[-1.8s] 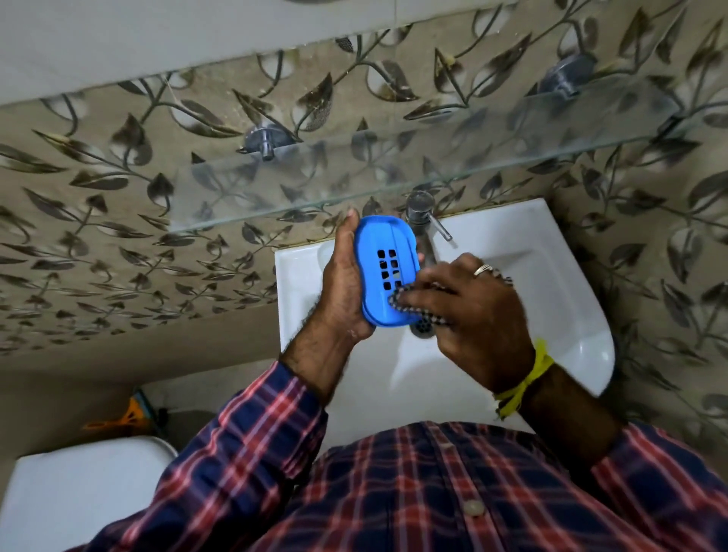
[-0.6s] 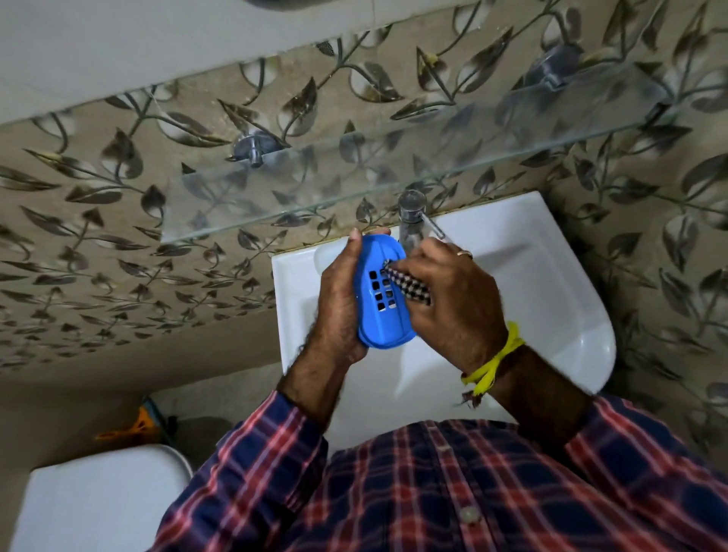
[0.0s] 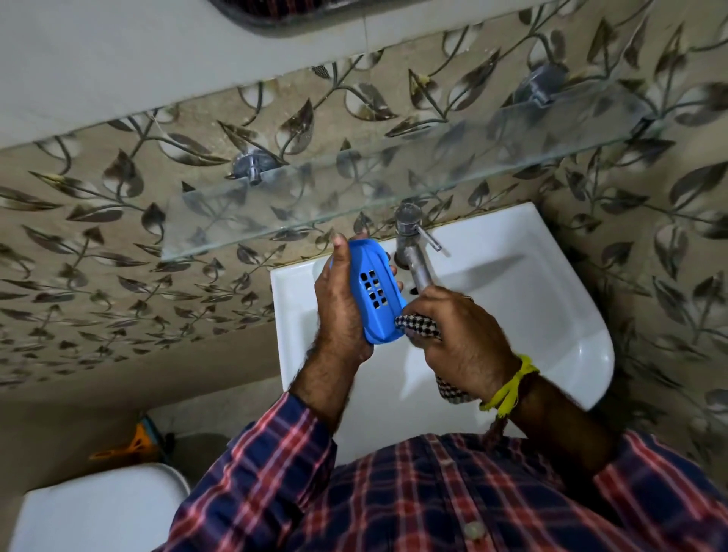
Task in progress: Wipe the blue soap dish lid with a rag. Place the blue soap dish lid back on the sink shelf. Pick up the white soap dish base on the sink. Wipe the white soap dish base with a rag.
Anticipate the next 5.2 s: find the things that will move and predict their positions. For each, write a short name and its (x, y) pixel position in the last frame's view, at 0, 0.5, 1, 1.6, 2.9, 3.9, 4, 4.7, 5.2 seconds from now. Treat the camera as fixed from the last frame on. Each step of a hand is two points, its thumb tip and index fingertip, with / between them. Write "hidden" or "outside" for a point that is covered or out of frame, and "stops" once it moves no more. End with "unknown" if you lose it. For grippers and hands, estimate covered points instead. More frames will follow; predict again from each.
blue slotted soap dish lid: (375, 290) (370, 299) (387, 264) (379, 163) (352, 173) stops
white soap dish base: (321, 266) (321, 266) (321, 266) (321, 266) (321, 266) (405, 277) (408, 273) (399, 286) (410, 296)
black and white checkered rag: (423, 332) (433, 315) (444, 332) (446, 311) (460, 330) (441, 319) (441, 320) (419, 318) (431, 318)
left hand: (344, 237)/(374, 247) (351, 238)/(371, 257) (426, 251)/(382, 238) (412, 201)/(378, 132) (319, 284)/(318, 282) (427, 303)/(405, 271) (426, 284)/(399, 257) (383, 240)/(405, 244) (405, 255)/(419, 261)
right hand: (413, 332)/(397, 318) (423, 314)/(406, 307) (430, 298)/(441, 284) (436, 274)/(446, 265) (450, 296)/(461, 288) (406, 290)/(411, 275) (403, 293)/(406, 279) (394, 279)/(388, 264) (409, 275)/(400, 263)

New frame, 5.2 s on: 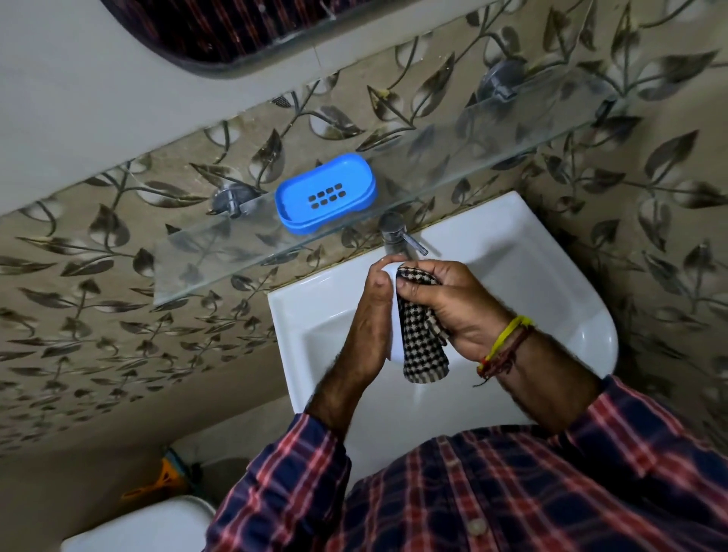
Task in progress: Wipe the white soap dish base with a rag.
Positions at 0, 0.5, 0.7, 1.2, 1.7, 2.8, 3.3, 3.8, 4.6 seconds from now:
white soap dish base: (396, 311) (395, 300) (386, 296) (401, 303) (393, 301) (383, 294) (377, 311) (368, 307) (362, 318)
black and white checkered rag: (422, 327) (433, 363) (428, 367) (428, 357) (423, 347) (408, 365) (411, 359) (400, 368) (413, 333)
left hand: (388, 268)/(406, 269) (372, 255)/(401, 255) (362, 247)/(384, 244) (399, 276)/(412, 264) (374, 275)/(396, 256) (357, 271)/(378, 269) (353, 283)/(349, 250) (336, 271)/(394, 286) (304, 272)/(376, 274)
right hand: (395, 287)/(384, 276) (390, 333)/(383, 329) (382, 344)/(382, 340) (393, 313)/(389, 317) (395, 310)/(387, 298) (370, 328)/(371, 333) (374, 331)/(375, 327) (368, 346)/(356, 330) (378, 310)/(378, 290)

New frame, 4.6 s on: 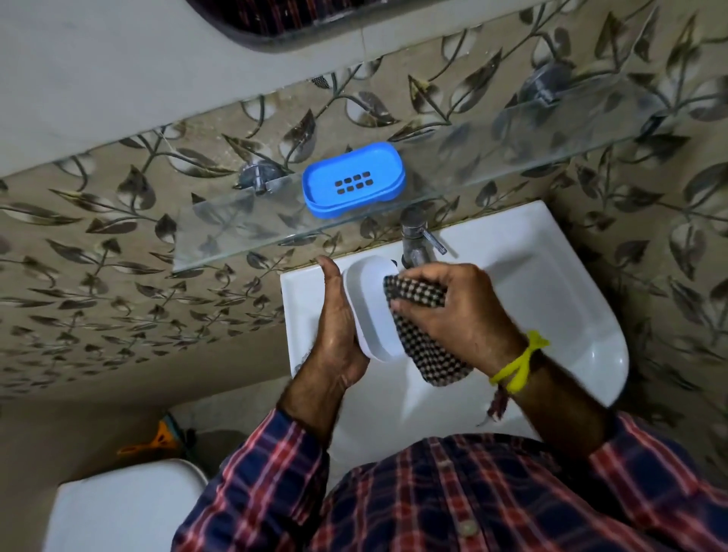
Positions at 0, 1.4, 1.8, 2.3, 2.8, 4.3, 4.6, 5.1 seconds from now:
white soap dish base: (374, 308) (383, 296) (393, 298) (381, 293) (380, 317) (371, 327) (374, 320) (368, 349)
black and white checkered rag: (424, 330) (398, 345) (407, 333) (397, 313) (396, 303) (400, 316) (417, 310) (368, 337)
left hand: (323, 256)/(393, 267) (349, 253)/(397, 267) (359, 252)/(405, 262) (346, 247)/(404, 264) (380, 263)/(410, 268) (364, 311)/(367, 306) (370, 310)/(368, 313) (357, 330)/(354, 331)
right hand: (392, 303)/(394, 283) (402, 337)/(374, 338) (406, 332)/(404, 325) (392, 311)/(395, 309) (376, 296)/(373, 296) (389, 311)/(379, 283) (408, 302)/(406, 283) (372, 317)/(354, 304)

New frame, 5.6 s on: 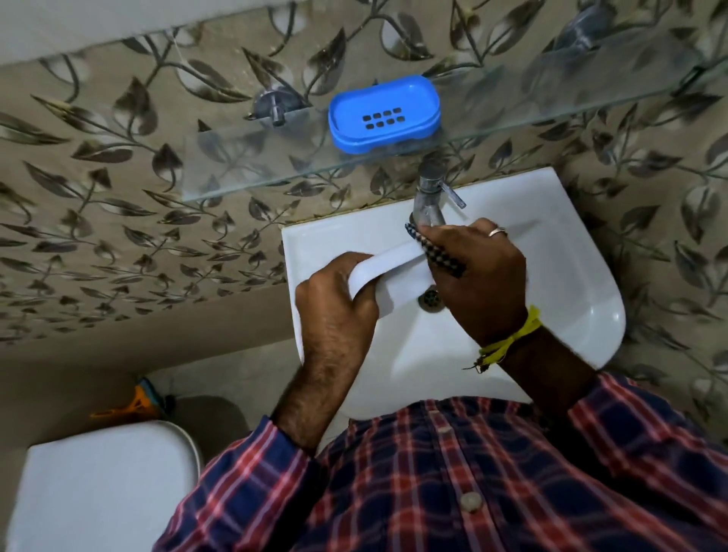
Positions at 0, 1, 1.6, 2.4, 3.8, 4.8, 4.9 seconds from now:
white soap dish base: (394, 274) (407, 276) (408, 260) (426, 248) (397, 247) (402, 257) (406, 267)
black and white checkered rag: (437, 253) (418, 249) (451, 244) (470, 271) (428, 283) (454, 238) (434, 234)
left hand: (367, 272)/(374, 258) (399, 251)/(391, 255) (375, 243)/(382, 227) (451, 265)/(393, 189) (380, 206)/(406, 224) (417, 241)/(405, 225) (426, 258)/(418, 241)
right hand: (440, 244)/(428, 222) (421, 240)/(406, 216) (446, 239)/(439, 209) (442, 215)/(450, 221) (433, 270)/(409, 262) (451, 226)/(442, 201) (437, 227)/(408, 203)

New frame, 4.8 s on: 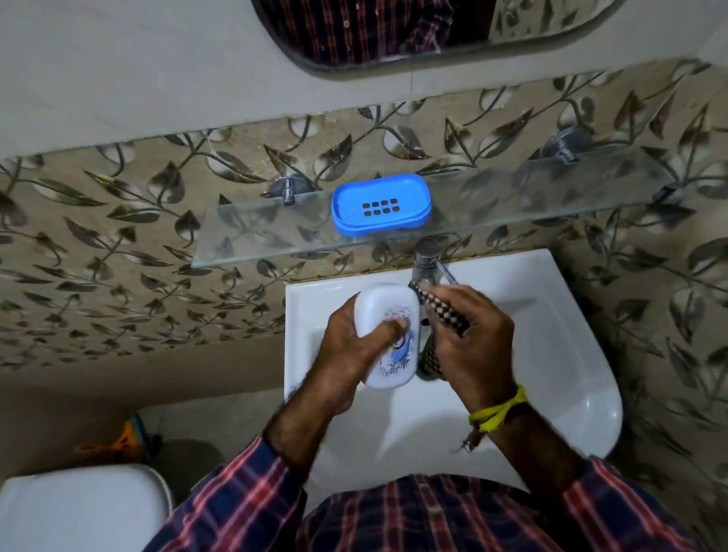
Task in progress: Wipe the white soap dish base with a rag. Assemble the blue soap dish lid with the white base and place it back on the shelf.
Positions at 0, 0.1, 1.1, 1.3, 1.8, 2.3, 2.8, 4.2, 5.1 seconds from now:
white soap dish base: (388, 335) (390, 345) (385, 342) (391, 342) (379, 335) (402, 340) (407, 312) (239, 351) (337, 347)
black and white checkered rag: (438, 322) (417, 319) (433, 325) (413, 321) (426, 321) (416, 303) (450, 345) (325, 304) (313, 304)
left hand: (402, 322)/(394, 303) (410, 339)/(404, 320) (403, 332)/(395, 310) (393, 340)/(385, 312) (394, 345)/(384, 317) (417, 349)/(408, 331) (415, 302)/(408, 286) (232, 342)/(238, 338) (301, 321)/(360, 321)
right hand: (437, 309)/(427, 286) (420, 312)/(394, 288) (402, 323)/(402, 287) (395, 326)/(384, 295) (409, 318)/(401, 290) (401, 309)/(383, 279) (446, 287)/(437, 292) (351, 296)/(365, 299) (410, 271)/(414, 272)

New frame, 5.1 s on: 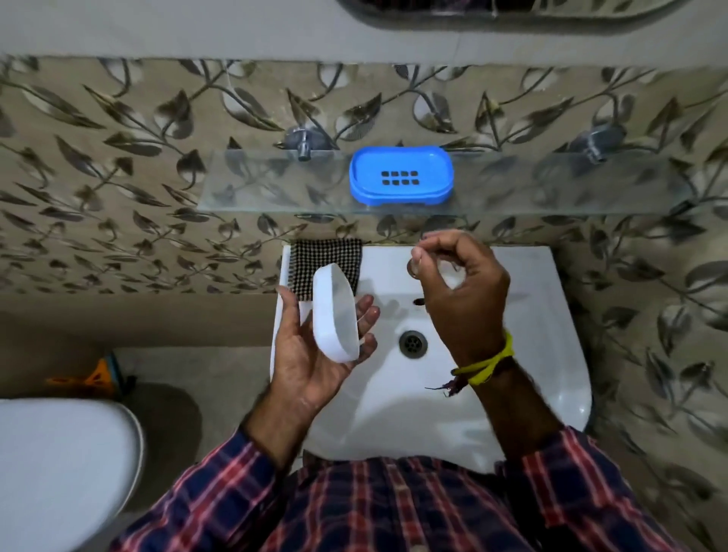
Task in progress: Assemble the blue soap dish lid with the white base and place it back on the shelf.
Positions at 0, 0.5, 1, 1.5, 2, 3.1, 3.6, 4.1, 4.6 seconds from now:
blue slotted soap dish lid: (402, 176) (402, 177) (494, 179) (421, 258) (409, 260) (460, 283) (461, 269) (436, 205) (453, 191)
white soap dish base: (336, 313) (337, 248) (327, 212) (397, 243) (389, 246) (436, 268) (433, 264) (440, 164) (459, 157)
left hand: (303, 283)/(360, 291) (337, 237)/(361, 236) (323, 206)/(324, 168) (402, 224)/(399, 183) (392, 231)/(399, 182) (450, 261)/(436, 198) (472, 277)/(426, 191) (426, 224)/(392, 137) (436, 199)/(419, 120)
right hand: (423, 247)/(427, 249) (405, 215)/(425, 141) (523, 183)/(526, 128) (431, 238)/(446, 197) (424, 234)/(436, 199) (466, 259)/(463, 214) (452, 259)/(449, 206) (467, 194)/(491, 142) (480, 190)/(514, 145)

